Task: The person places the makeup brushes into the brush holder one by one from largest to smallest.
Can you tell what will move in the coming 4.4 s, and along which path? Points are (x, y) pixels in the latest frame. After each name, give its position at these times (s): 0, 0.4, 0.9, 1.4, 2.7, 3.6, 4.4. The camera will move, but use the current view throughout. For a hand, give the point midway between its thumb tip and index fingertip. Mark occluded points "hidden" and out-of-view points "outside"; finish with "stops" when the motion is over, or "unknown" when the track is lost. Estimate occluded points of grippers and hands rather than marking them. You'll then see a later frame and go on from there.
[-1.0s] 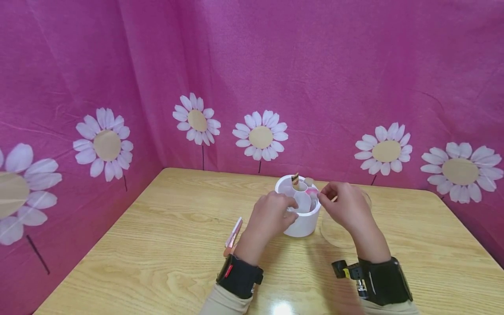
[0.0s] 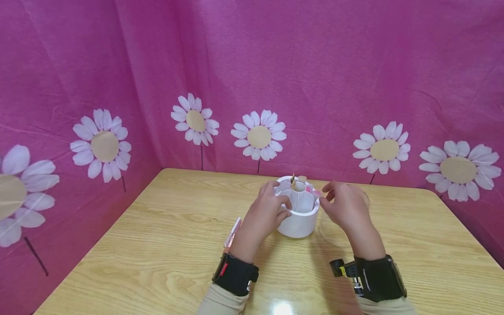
rose-gold brush with orange bristles: hidden hidden hidden hidden (242, 238) (243, 221) (274, 196)
left hand: (292, 210) (290, 214) (291, 213) (291, 213) (241, 233) (246, 221) (280, 192)
right hand: (323, 193) (316, 195) (311, 191) (309, 190) (315, 188) (313, 191) (300, 188)

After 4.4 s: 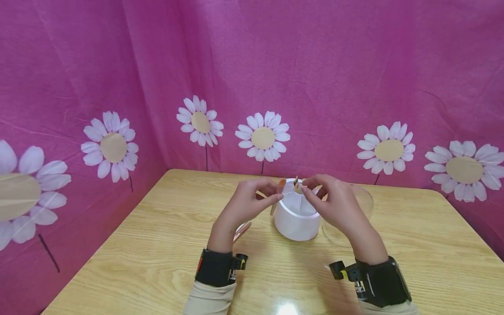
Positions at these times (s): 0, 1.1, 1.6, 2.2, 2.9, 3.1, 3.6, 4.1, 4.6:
rose-gold brush with orange bristles: (278, 196) (310, 196) (305, 203) (302, 207) stops
slim rose-gold brush with brown bristles: (243, 231) (243, 231) (243, 231) (243, 231) (243, 231) (243, 231) (240, 233) (242, 231) (245, 221)
left hand: (283, 192) (289, 205) (290, 209) (290, 209) (278, 202) (264, 208) (237, 233) (239, 234) (244, 227)
right hand: (304, 188) (312, 185) (308, 193) (309, 196) stops

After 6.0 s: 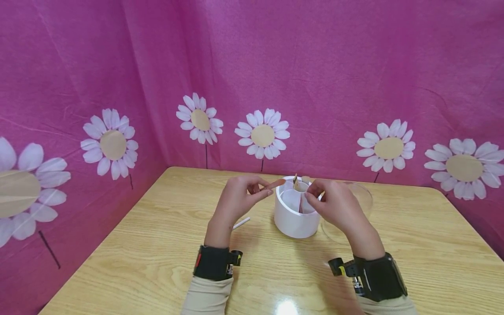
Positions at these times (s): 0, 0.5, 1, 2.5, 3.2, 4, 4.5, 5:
slim rose-gold brush with brown bristles: (269, 186) (287, 189) (290, 190) (310, 197) (303, 209) (305, 211) (305, 211) hidden
left hand: (273, 188) (285, 195) (289, 197) (285, 193) (283, 198) (276, 194) (262, 194) (233, 222)
right hand: (308, 195) (296, 191) (301, 186) (314, 181) (306, 195) stops

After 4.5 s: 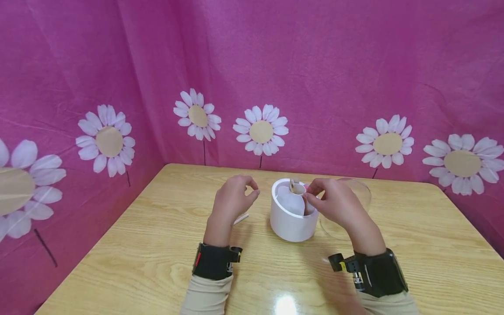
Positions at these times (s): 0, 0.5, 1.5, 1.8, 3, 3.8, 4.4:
thin pale pink brush: (239, 220) (235, 223) (243, 191) (257, 187) (287, 188) (309, 188) (302, 201)
left hand: (260, 191) (232, 219) (249, 186) (265, 182) (290, 185) (290, 200) (287, 202)
right hand: (307, 196) (307, 195) (307, 196) (305, 193) (303, 182) (317, 171) (304, 189)

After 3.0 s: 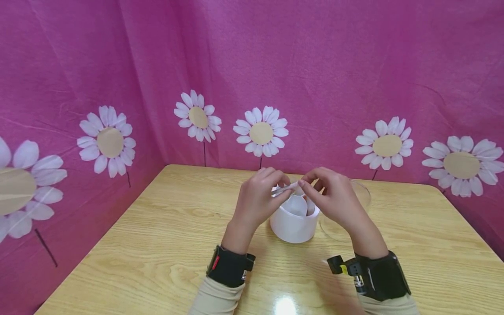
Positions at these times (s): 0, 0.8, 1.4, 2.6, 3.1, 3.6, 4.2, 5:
thin pale pink brush: (287, 188) (310, 188) (302, 201) (299, 211) (298, 211) (299, 209) hidden hidden
left hand: (290, 186) (290, 201) (287, 203) (285, 205) (285, 205) (284, 206) (276, 192) (277, 203)
right hand: (303, 183) (316, 172) (304, 190) (298, 207) (297, 208) (299, 206) (324, 179) (339, 186)

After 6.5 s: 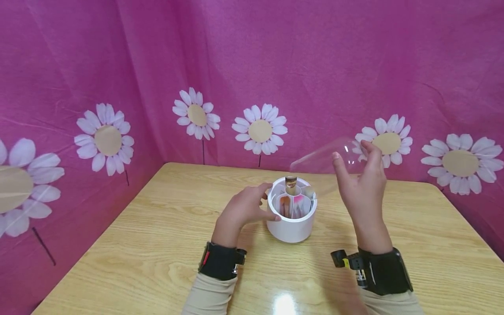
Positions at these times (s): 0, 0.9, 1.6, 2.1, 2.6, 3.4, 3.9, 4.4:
white round brush holder: (291, 212) (291, 212) (291, 213) (292, 212) (294, 211) (295, 191) stops
clear dome lid: (329, 167) (315, 173) (301, 179) (295, 181) (297, 178) (300, 162) stops
left hand: (279, 201) (280, 201) (280, 201) (285, 181) (296, 174) (302, 156) stops
right hand: (348, 148) (327, 153) (304, 161) (308, 163) (301, 170) (299, 151) stops

